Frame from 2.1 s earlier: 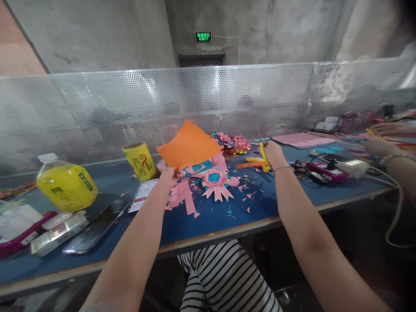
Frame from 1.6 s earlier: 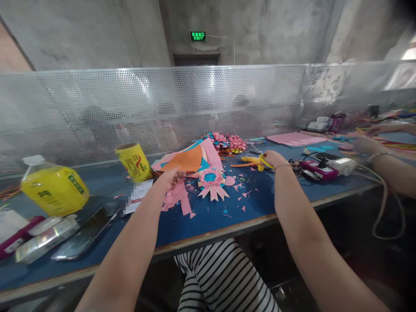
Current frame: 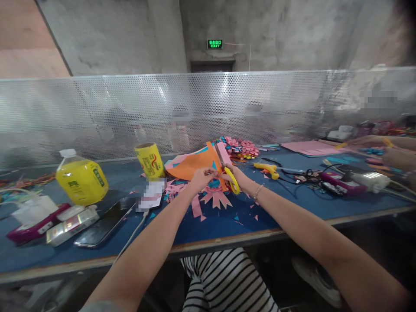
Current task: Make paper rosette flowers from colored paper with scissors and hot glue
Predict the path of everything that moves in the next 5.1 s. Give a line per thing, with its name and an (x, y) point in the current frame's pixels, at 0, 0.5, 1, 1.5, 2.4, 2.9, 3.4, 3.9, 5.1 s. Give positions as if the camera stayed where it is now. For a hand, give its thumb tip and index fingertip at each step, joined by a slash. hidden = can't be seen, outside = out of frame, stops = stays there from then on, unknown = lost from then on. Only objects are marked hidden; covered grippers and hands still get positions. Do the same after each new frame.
yellow and red scissors: (228, 176) (227, 177) (231, 173) (237, 175) (236, 175) (235, 175) (235, 175) (236, 174) (243, 186)
orange paper strip: (218, 166) (218, 171) (207, 173) (201, 170) (207, 172) (209, 172) (211, 167) (209, 172) (204, 171)
left hand: (218, 174)/(217, 175) (218, 174)/(217, 175) (205, 173)/(205, 174) (201, 167)/(202, 161) (208, 171)/(201, 155) (211, 171)/(202, 155) (210, 171)/(202, 155) (211, 172)/(202, 155) (203, 167)/(202, 166)
right hand: (217, 177)/(221, 170) (217, 180)/(219, 171) (222, 172)/(224, 166) (226, 177)/(231, 176) (225, 177)/(227, 175) (225, 177)/(229, 175) (226, 176)/(229, 175) (228, 174)/(229, 172) (261, 168)/(264, 169)

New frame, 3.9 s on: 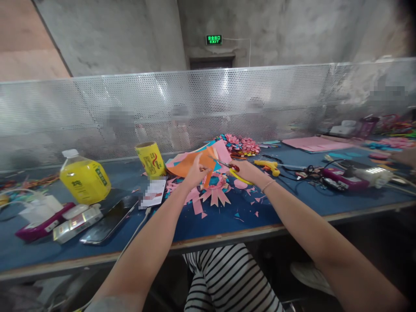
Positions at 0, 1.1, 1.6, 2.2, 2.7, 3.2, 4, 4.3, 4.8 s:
yellow and red scissors: (236, 172) (243, 183) stops
yellow hot glue gun: (268, 166) (268, 166) (267, 164) (245, 145) (238, 150) (238, 150) (240, 149) stops
left hand: (211, 170)/(202, 154) (203, 165)/(203, 164) (206, 163)/(205, 165) (208, 166)/(205, 165) (212, 169)/(210, 168) (213, 170)/(210, 169) (212, 166)/(209, 165) (210, 164)/(207, 166) (210, 163)/(207, 165)
right hand: (229, 171)/(230, 169) (262, 165)/(264, 166) (268, 170)/(268, 173) (240, 155)/(246, 149) (238, 158)/(240, 152) (239, 159)/(240, 154) (240, 158)/(243, 151) stops

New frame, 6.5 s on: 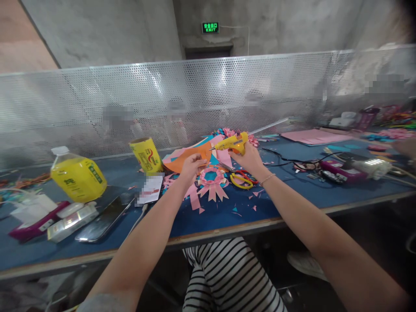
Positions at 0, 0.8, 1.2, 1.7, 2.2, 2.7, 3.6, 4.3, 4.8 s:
orange paper strip: (204, 157) (205, 157) (205, 157) (205, 157) (203, 157) (212, 157) (218, 157) (225, 156) (235, 150)
yellow hot glue gun: (233, 143) (230, 145) (230, 145) (231, 145) (267, 155) (271, 158) stops
left hand: (208, 161)/(200, 162) (211, 163)/(205, 161) (210, 163)/(205, 161) (210, 163)/(205, 161) (208, 161)/(204, 158) (212, 163)/(210, 159) (219, 165)/(215, 159) (212, 175)/(205, 178) (212, 169)/(206, 165)
right hand: (230, 152)/(235, 146) (230, 153)/(233, 151) (231, 153)/(234, 151) (232, 153)/(235, 145) (263, 158)/(268, 153) (213, 160)/(214, 157) (217, 158)/(221, 160) (223, 156)/(227, 155) (233, 151)/(238, 151)

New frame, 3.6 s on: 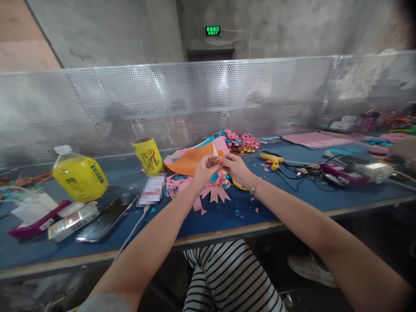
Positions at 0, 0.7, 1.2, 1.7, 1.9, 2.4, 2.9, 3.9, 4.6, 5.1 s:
orange paper strip: (220, 158) (227, 157) (237, 151) (234, 155) (231, 158) (230, 159) hidden hidden hidden hidden
pink and blue paper rosette: (214, 181) (214, 180) (216, 172) (215, 166) (213, 163) (213, 162) (212, 161) (213, 161) (213, 159) (212, 162)
left hand: (221, 166)/(217, 160) (213, 177)/(206, 179) (214, 170)/(208, 166) (211, 164)/(205, 158) (209, 160)/(203, 155) stops
right hand: (219, 159)/(223, 161) (225, 157)/(229, 157) (235, 153)/(240, 152) (232, 155)/(236, 154) (228, 161)/(232, 159) (223, 164)/(223, 159) (229, 166)/(225, 160) (229, 164)/(225, 159) (226, 164)/(223, 161) (229, 167)/(219, 164)

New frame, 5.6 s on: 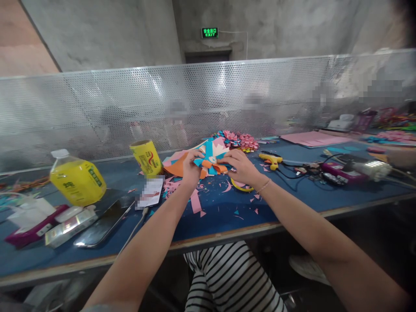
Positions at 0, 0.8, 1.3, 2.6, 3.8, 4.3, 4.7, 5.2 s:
right hand: (227, 168)/(217, 164) (229, 156)/(226, 151) (227, 157)/(227, 155) (228, 159)/(228, 154) (232, 156)/(228, 150) (226, 165)/(225, 151) (229, 165)/(223, 161) (228, 166)/(221, 164)

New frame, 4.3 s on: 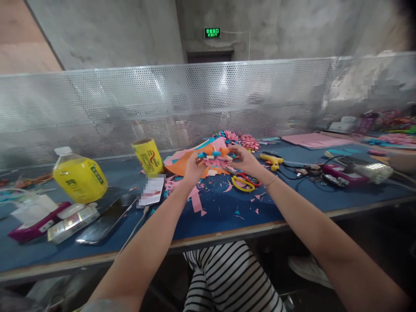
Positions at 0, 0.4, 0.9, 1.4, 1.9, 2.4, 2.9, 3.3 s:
pink and blue paper rosette: (214, 158) (215, 158) (214, 161) (213, 156) (209, 178) stops
left hand: (210, 162)/(207, 158) (205, 161)/(209, 163) (206, 162)/(207, 162) (209, 159)/(204, 156) (204, 177)/(199, 176) (201, 166)/(198, 172) (212, 170)/(207, 174) (211, 171)/(208, 169)
right hand: (227, 165)/(226, 151) (231, 165)/(225, 160) (230, 166)/(222, 163) (232, 158)/(231, 147) (228, 176)/(223, 175) (228, 175)/(224, 174) stops

